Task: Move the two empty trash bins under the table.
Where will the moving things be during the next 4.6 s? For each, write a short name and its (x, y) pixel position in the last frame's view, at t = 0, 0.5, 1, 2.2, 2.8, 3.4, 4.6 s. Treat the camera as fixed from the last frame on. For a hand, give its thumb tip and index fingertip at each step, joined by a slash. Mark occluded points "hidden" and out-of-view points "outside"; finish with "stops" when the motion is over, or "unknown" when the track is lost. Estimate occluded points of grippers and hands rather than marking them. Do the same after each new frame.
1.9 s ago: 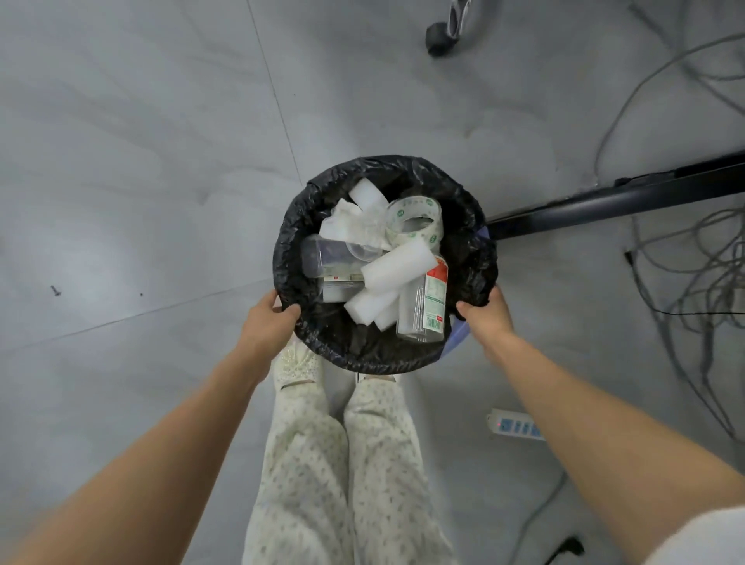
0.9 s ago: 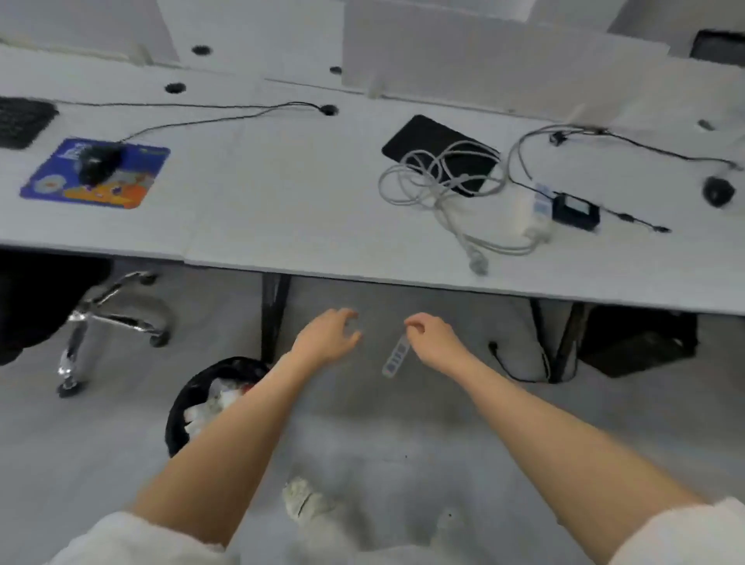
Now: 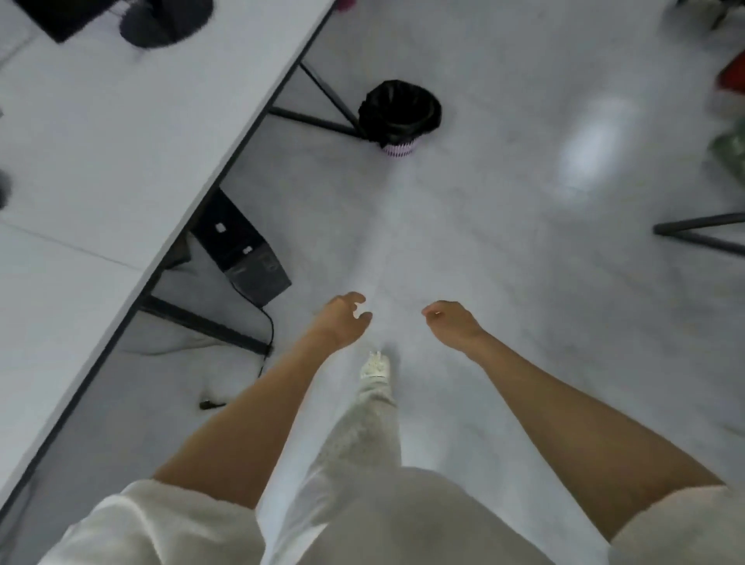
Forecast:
left hand: (369, 312)/(362, 299) (449, 99)/(443, 102) outside outside outside outside outside
right hand: (434, 313)/(423, 311) (500, 106)/(492, 114) outside/(513, 10) outside outside outside outside

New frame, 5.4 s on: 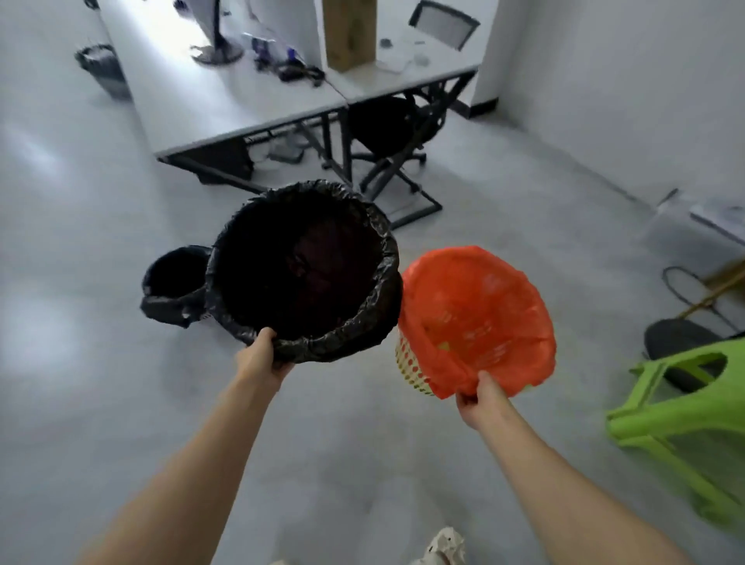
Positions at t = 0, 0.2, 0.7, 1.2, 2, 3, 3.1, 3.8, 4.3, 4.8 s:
pink bin with black liner: (304, 271) (163, 259) outside outside outside outside outside outside outside outside
yellow bin with orange liner: (475, 323) (377, 302) (168, 309) (57, 246) outside outside outside outside outside outside
left hand: (278, 334)/(277, 338) (137, 334)/(142, 336) outside outside outside outside outside outside outside outside
right hand: (469, 369)/(470, 371) (372, 351)/(385, 349) (165, 344)/(187, 341) (58, 263)/(82, 267) outside outside outside outside outside outside

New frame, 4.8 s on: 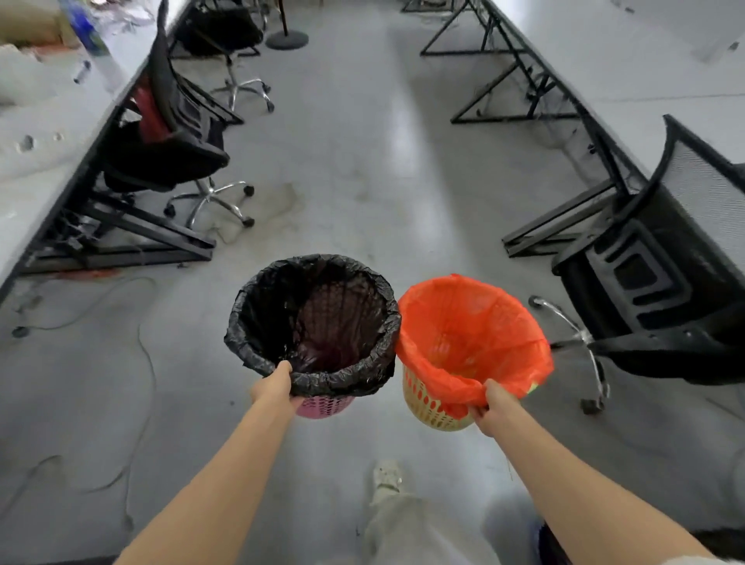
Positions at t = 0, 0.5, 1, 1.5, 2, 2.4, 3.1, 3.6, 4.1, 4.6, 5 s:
pink bin with black liner: (313, 328) (320, 160) (344, 70) (348, 29) (356, 2) (365, 26) (374, 68) (374, 36) outside outside outside
yellow bin with orange liner: (471, 348) (416, 135) (412, 45) outside outside (406, 4) (413, 62) (400, 14) (400, 14) hidden hidden
left hand: (293, 369)/(288, 372) (308, 182)/(303, 193) (332, 84)/(328, 95) (344, 41)/(341, 51) (352, 14)/(349, 23) (362, 36)/(359, 44) (369, 75)/(367, 81) (368, 46)/(367, 51) outside outside outside
right hand: (478, 382)/(488, 385) (432, 193)/(439, 203) (428, 101)/(434, 113) (425, 44)/(431, 55) (416, 17)/(421, 26) (415, 42)/(419, 50) (418, 91)/(421, 97) (402, 50)/(400, 55) outside outside outside

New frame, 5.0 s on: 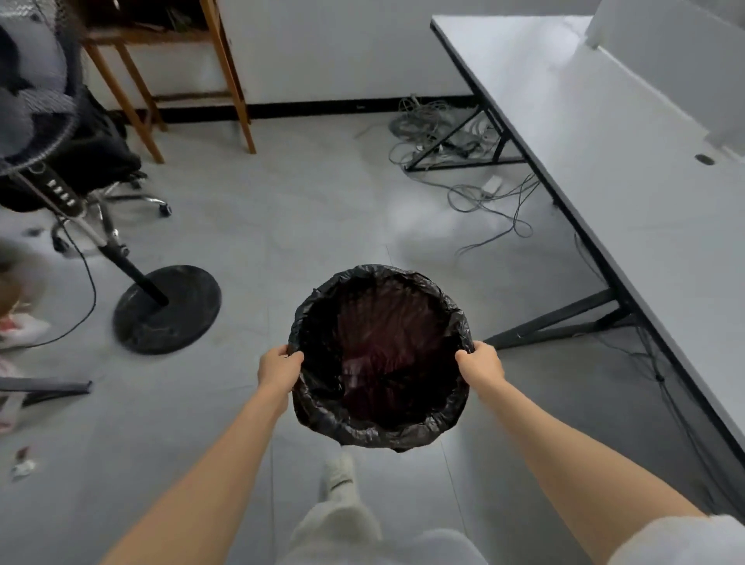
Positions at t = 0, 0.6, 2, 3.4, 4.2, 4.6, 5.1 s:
pink bin with black liner: (380, 356) (378, 144) (374, 89) (383, 39) hidden hidden hidden
left hand: (298, 360)/(302, 356) (326, 149)/(333, 141) (352, 95)/(349, 101) (407, 51)/(408, 60) (404, 182)/(407, 196) (470, 293)/(469, 308) outside
right hand: (462, 357)/(461, 360) (432, 161)/(430, 162) (400, 109)/(400, 113) (419, 67)/(421, 74) (351, 212)/(353, 205) (393, 311)/(388, 315) outside

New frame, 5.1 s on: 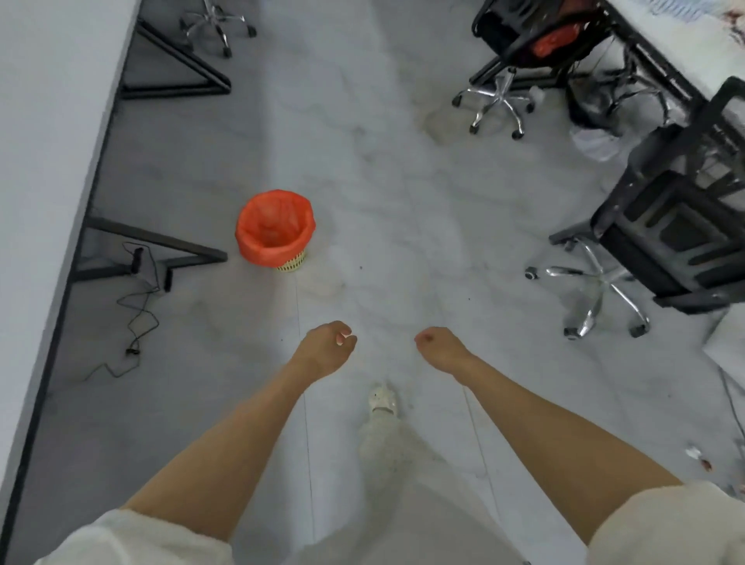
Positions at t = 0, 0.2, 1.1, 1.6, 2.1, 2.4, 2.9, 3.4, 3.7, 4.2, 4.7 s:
left hand: (352, 335)/(349, 330) (345, 226)/(342, 228) outside outside outside outside outside outside outside outside outside
right hand: (423, 336)/(421, 345) (411, 226)/(407, 236) outside/(342, 4) outside outside outside outside outside outside outside outside

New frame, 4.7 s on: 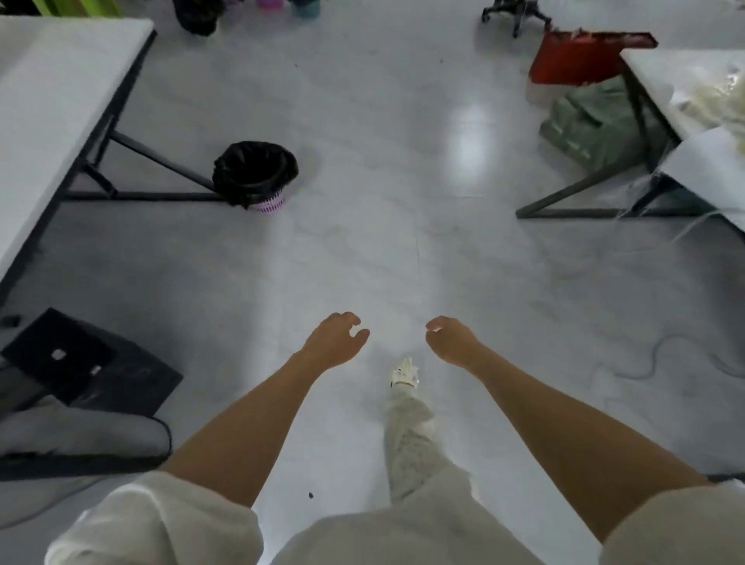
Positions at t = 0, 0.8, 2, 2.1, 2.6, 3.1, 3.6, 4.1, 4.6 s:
pink bin with translucent purple liner: (270, 4) (270, 4) (270, 4) (270, 4) (270, 4) (270, 4) (270, 4) outside outside
teal bin with black liner: (306, 8) (306, 8) (306, 8) (306, 8) (306, 8) (306, 8) (317, 9) (321, 13) outside
left hand: (365, 332)/(356, 324) (324, 73)/(319, 82) outside outside outside outside outside outside outside
right hand: (432, 334)/(426, 328) (372, 66)/(371, 75) outside outside outside outside outside outside outside

